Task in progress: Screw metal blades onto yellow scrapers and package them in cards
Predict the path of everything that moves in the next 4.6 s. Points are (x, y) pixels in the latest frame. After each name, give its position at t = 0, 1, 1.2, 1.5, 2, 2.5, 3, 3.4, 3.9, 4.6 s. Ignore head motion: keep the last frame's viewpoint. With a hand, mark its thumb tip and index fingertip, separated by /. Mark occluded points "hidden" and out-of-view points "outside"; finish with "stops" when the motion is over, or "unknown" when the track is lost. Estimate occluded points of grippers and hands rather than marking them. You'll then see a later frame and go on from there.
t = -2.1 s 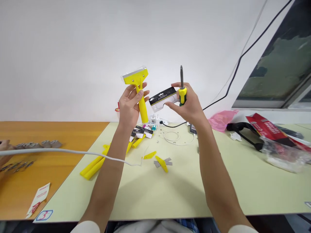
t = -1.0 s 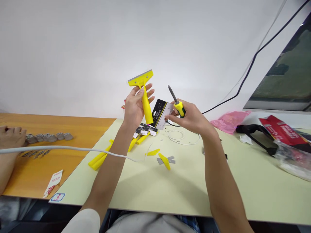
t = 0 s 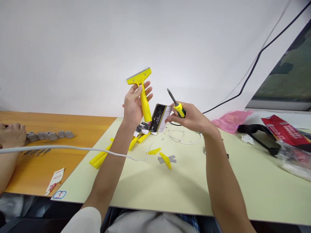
yellow and green screwdriver: (178, 108) (166, 107) (168, 106) (172, 104) (180, 102) (178, 102) (171, 105) (176, 102) stops
yellow scraper with blade: (142, 91) (137, 90) (139, 90) (141, 88) (146, 91) (148, 91) (148, 92) (147, 92) (151, 94) (150, 93)
black and white packaging card: (160, 119) (149, 111) (150, 110) (154, 106) (162, 100) (161, 104) (155, 110) (159, 103) stops
left hand: (142, 83)/(143, 81) (140, 83)/(135, 79) (141, 82)/(136, 78) (145, 84)/(140, 79) (148, 87)/(141, 79) (152, 91)/(147, 84) (152, 89)/(149, 84) (151, 88)/(147, 85) (154, 91)/(151, 90) (151, 89)/(149, 88)
right hand: (164, 118)/(174, 116) (153, 110)/(164, 112) (155, 109)/(165, 111) (159, 105)/(168, 110) (170, 96)/(176, 106) (167, 102)/(175, 107) (157, 116)/(170, 112) (160, 107)/(172, 107) stops

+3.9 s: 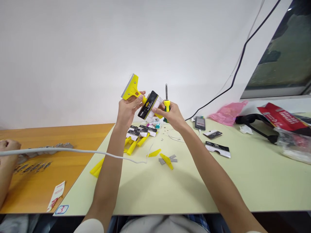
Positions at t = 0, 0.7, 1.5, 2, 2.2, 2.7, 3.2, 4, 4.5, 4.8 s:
yellow scraper with blade: (142, 98) (141, 97) (141, 96) (147, 100) (153, 105) (154, 106) (151, 110) (153, 110) (156, 107) (156, 109)
black and white packaging card: (151, 107) (149, 106) (149, 105) (149, 104) (149, 103) (149, 102) (142, 102) (144, 105) (149, 100) (149, 101)
left hand: (144, 95)/(142, 94) (141, 93)/(140, 92) (134, 88)/(135, 88) (142, 92)/(142, 92) (148, 95)/(147, 97) (147, 94)/(148, 97) (145, 100)/(139, 93) (142, 103)/(140, 104) (140, 102)/(142, 101) (145, 103)/(142, 98)

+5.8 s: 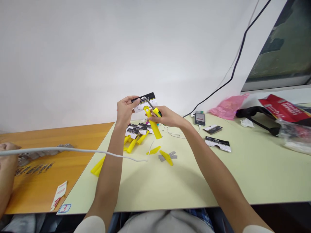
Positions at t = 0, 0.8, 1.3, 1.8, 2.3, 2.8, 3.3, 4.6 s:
yellow and green screwdriver: (155, 111) (207, 124) (206, 125) (210, 124) (208, 124) (207, 123) (214, 120) (201, 131)
yellow scraper with blade: (149, 115) (135, 141) (124, 138) stops
black and white packaging card: (144, 102) (139, 131) (131, 130) stops
yellow scraper handle: (98, 166) (98, 166) (98, 166) (104, 170) (103, 183) (92, 192) (151, 126) (187, 143)
yellow scraper handle: (99, 171) (99, 171) (99, 171) (104, 176) (109, 182) (91, 207) (150, 137) (178, 160)
left hand: (142, 99)/(138, 98) (144, 121)/(144, 121) (135, 136)/(135, 135) (113, 154)/(112, 154) (117, 160)/(110, 161) (107, 175)/(99, 173) (166, 123)/(163, 123) (156, 158)/(148, 170)
right hand: (148, 119)/(155, 118) (204, 126)/(199, 122) (204, 126)/(198, 121) (206, 126)/(202, 122) (205, 126)/(200, 122) (204, 125)/(200, 121) (209, 123)/(205, 119) (187, 131)/(197, 133)

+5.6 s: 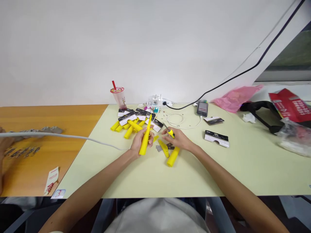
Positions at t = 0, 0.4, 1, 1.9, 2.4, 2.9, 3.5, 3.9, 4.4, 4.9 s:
yellow and green screwdriver: (170, 132) (156, 134) (180, 122) (172, 128) (172, 128) (173, 127) (172, 128) (171, 129) (170, 135) (179, 123)
yellow scraper handle: (146, 135) (138, 132) (145, 139) (150, 148) (147, 149) (146, 149) (144, 152) (144, 152) stops
yellow clamp plate: (156, 138) (149, 130) (166, 122) (164, 129) (158, 132) (157, 131) (157, 133) (159, 133) (152, 131) (158, 131)
metal blade: (164, 147) (164, 147) (164, 147) (164, 147) (164, 147) (164, 147) (164, 147) (164, 147) (166, 146) (165, 123)
left hand: (149, 126)/(153, 127) (139, 120)/(148, 122) (148, 126)/(152, 134) (159, 135)/(156, 137) (156, 132)/(154, 135) (154, 131)/(153, 132) (157, 133)/(158, 135) (155, 131)/(157, 133) (146, 124)/(156, 129) (143, 123)/(155, 128)
right hand: (163, 136)/(164, 135) (153, 142)/(153, 140) (166, 124)/(177, 126) (158, 131)/(168, 131) (159, 129)/(169, 131) (161, 133)/(171, 133) (162, 131)/(168, 133) (163, 137)/(165, 136) (168, 148)/(170, 143) (165, 127)/(176, 128)

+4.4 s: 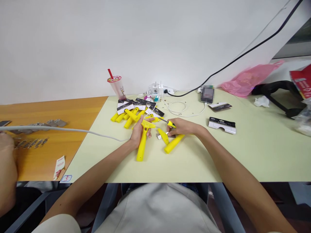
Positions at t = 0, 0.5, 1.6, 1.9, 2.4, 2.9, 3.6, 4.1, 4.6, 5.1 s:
yellow and green screwdriver: (170, 124) (179, 110) (167, 123) (167, 122) (168, 123) (167, 124) (175, 117) (170, 120) stops
yellow clamp plate: (151, 120) (157, 119) hidden hidden hidden hidden (158, 117) (153, 123) stops
metal blade: (166, 135) (164, 111) (151, 121) (151, 121) (151, 122) (152, 123) (152, 124) (152, 124) hidden hidden
left hand: (144, 112)/(155, 118) (141, 111)/(154, 117) (156, 121)/(160, 124) (157, 122)/(160, 125) (157, 121)/(161, 126) (157, 123)/(161, 127) (156, 121)/(156, 123) (154, 124)/(157, 123) (161, 129)/(163, 123) (160, 126)/(162, 124)
right hand: (168, 136)/(170, 132) (164, 115)/(176, 116) (154, 124)/(165, 127) (153, 125)/(165, 128) (153, 127)/(166, 127) (153, 126)/(161, 129) (159, 118)/(172, 123) (154, 122)/(168, 126) stops

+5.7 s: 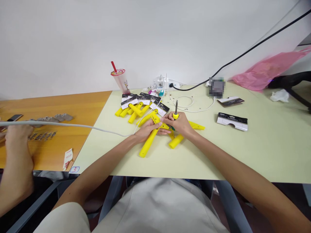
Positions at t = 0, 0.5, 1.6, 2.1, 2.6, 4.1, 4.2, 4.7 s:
left hand: (166, 124)/(167, 121) (164, 122)/(165, 118) (166, 125)/(162, 123) (164, 124)/(162, 123) (164, 124)/(162, 123) (161, 120)/(159, 122) (161, 119)/(160, 121) (159, 117)/(158, 118)

